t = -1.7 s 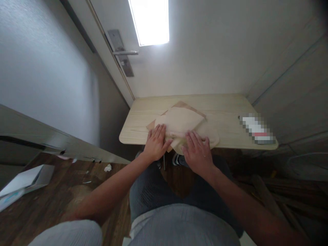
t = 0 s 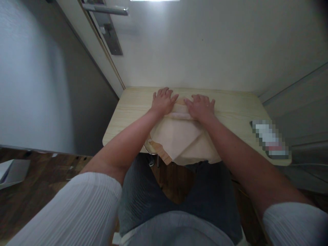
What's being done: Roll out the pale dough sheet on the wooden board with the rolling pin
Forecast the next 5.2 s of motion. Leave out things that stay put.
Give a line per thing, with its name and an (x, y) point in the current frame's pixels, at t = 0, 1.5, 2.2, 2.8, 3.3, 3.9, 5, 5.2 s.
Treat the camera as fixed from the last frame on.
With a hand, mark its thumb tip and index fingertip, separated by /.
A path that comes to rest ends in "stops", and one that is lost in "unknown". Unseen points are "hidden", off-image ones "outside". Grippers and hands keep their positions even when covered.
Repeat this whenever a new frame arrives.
wooden rolling pin: (180, 116) (172, 152) (201, 128) (195, 121) (192, 119) (180, 120) (177, 111) (176, 110)
pale dough sheet: (183, 137) (183, 137) (188, 136) (185, 134) (184, 135) (182, 131) (181, 133) (181, 133)
left hand: (177, 97)/(174, 92) (156, 156)/(161, 141) (174, 130)/(174, 115) (181, 131)/(177, 118) (180, 129)/(171, 117) (171, 135)/(167, 127) (166, 92)/(166, 90) (165, 89)/(164, 88)
right hand: (187, 99)/(193, 97) (179, 176)/(176, 159) (210, 140)/(208, 134) (203, 130)/(202, 125) (201, 127)/(200, 122) (191, 126)/(188, 121) (187, 103)/(188, 99) (187, 100)/(188, 97)

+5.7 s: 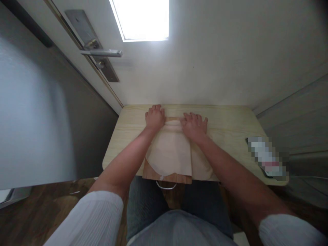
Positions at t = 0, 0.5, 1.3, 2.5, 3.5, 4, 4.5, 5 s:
wooden rolling pin: (173, 128) (178, 140) (181, 127) (180, 131) (159, 149) (149, 146) (152, 149) (167, 152)
left hand: (162, 109)/(161, 107) (162, 131)/(159, 124) (173, 117)/(171, 112) (172, 130)/(169, 121) (157, 163)/(155, 153) (148, 158)/(144, 149) (149, 159)/(146, 152) (159, 165)/(157, 159)
right hand: (183, 119)/(185, 114) (187, 145)/(188, 140) (192, 119)/(194, 119) (189, 133)/(193, 125) (157, 132)/(159, 124) (140, 123)/(144, 117) (147, 127)/(152, 121) (175, 151)/(177, 143)

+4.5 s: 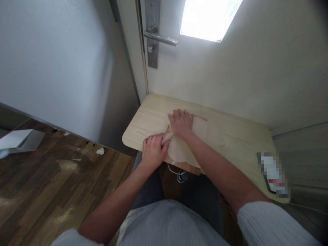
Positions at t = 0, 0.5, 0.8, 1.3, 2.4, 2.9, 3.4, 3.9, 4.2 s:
wooden rolling pin: (170, 135) (184, 142) (193, 145) (199, 141) (199, 127) (201, 139) (195, 151) (199, 142) (201, 137)
left hand: (167, 143)/(165, 136) (175, 150)/(174, 144) (183, 147)/(182, 139) (189, 136)/(183, 125) (193, 109)/(190, 107) (189, 130)/(189, 123) (183, 151)/(182, 138) (194, 136)/(191, 123) (201, 124)/(195, 116)
right hand: (171, 115)/(174, 112) (191, 143)/(193, 137) (201, 151)/(203, 145) (208, 148)/(213, 141) (214, 122)/(213, 121) (209, 149)/(214, 139) (204, 167)/(208, 155) (207, 146)/(211, 140) (212, 133)/(215, 130)

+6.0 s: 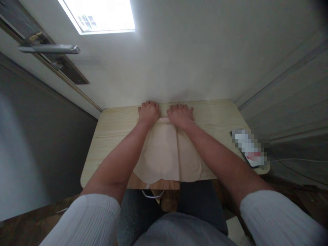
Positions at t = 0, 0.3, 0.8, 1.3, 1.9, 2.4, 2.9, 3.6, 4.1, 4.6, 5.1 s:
wooden rolling pin: (165, 120) (164, 120) (164, 128) (170, 147) (151, 135) (152, 128) (149, 125) (162, 136) (155, 127) (156, 131) (158, 145)
pale dough sheet: (169, 153) (169, 153) (169, 153) (169, 153) (169, 153) (169, 153) (169, 153) (161, 159) (159, 161) stops
wooden cutting board: (156, 153) (156, 153) (156, 153) (156, 153) (156, 153) (156, 153) (156, 153) (148, 157) (145, 158) stops
left hand: (157, 106)/(156, 108) (157, 104)/(155, 106) (158, 120)/(156, 113) (158, 165)/(156, 149) (151, 158)/(146, 143) (148, 160)/(133, 146) (149, 167)/(140, 154) (138, 162)/(127, 151) (140, 165)/(128, 152) (139, 165)/(127, 153) (127, 177)/(120, 168)
right hand: (170, 111)/(172, 109) (169, 111)/(172, 107) (169, 128)/(174, 119) (173, 163)/(175, 147) (144, 130)/(145, 120) (135, 121)/(139, 115) (129, 115)/(137, 113) (151, 137)/(152, 126) (134, 124)/(138, 112) (136, 128)/(142, 119) (149, 153)/(148, 149)

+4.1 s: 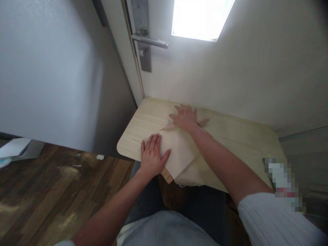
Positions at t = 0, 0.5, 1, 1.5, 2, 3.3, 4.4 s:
wooden rolling pin: (188, 124) (189, 129) (189, 142) (182, 149) (173, 159) (164, 146) (159, 133)
left hand: (168, 150)/(162, 137) (168, 150)/(161, 137) (156, 156)/(151, 146) (153, 159)/(148, 148) (147, 157)/(148, 148) (153, 157)/(152, 152) (148, 147)/(146, 138)
right hand: (171, 115)/(176, 107) (174, 119)/(179, 114) (180, 144)/(179, 141) (156, 151)/(158, 148) (158, 151)/(159, 139) (147, 127)/(152, 124) (147, 124)/(153, 117)

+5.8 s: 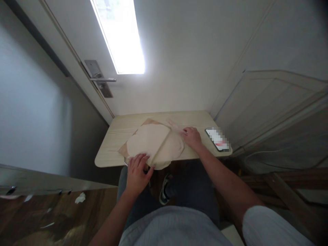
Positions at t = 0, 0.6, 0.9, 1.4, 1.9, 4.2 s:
wooden rolling pin: (181, 131) (184, 135) (189, 135) (190, 137) (190, 137) hidden
pale dough sheet: (155, 143) (155, 143) (155, 143) (155, 143) (155, 138) (149, 134)
left hand: (152, 166)/(150, 158) (143, 165)/(146, 156) (149, 166)/(153, 156) (153, 165)/(157, 160) (145, 149)/(150, 146) unknown
right hand: (181, 133)/(183, 132) (184, 136)/(186, 136) (189, 136)/(191, 135) (179, 161)/(178, 149) (179, 151)/(173, 146) (156, 118)/(155, 122)

